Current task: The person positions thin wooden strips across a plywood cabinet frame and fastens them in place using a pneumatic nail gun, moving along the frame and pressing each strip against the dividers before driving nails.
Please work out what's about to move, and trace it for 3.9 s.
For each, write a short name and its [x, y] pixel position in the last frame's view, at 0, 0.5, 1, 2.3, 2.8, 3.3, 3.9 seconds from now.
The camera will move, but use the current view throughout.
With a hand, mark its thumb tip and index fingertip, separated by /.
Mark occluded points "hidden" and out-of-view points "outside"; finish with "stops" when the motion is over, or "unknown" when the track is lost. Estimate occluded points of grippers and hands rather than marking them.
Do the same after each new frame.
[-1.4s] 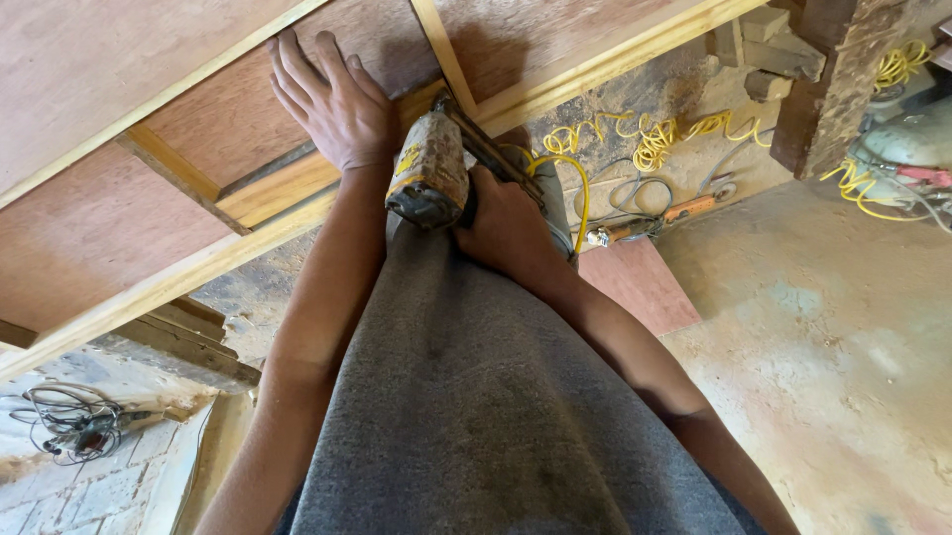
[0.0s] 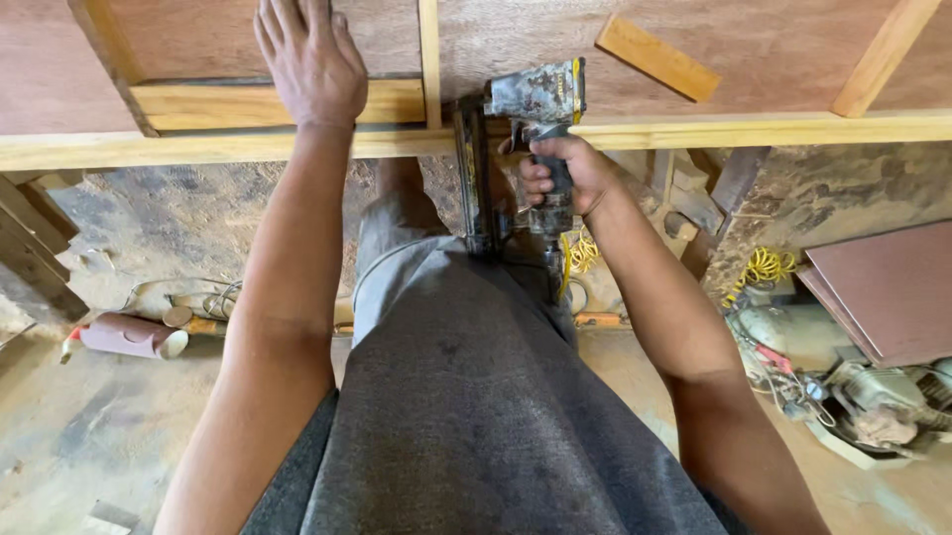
pneumatic nail gun: [528, 137] [523, 143] [524, 134] [515, 144] [513, 153] [521, 153] outside
left hand: [330, 17]/outside [330, 26]/[318, 2] [333, 26]/outside unknown
right hand: [532, 141]/[521, 150] [531, 152]/[506, 156] [531, 140]/[509, 144] [500, 168]/[488, 156] [500, 178]/[491, 169] [511, 204]/[506, 166] outside/[8, 39]

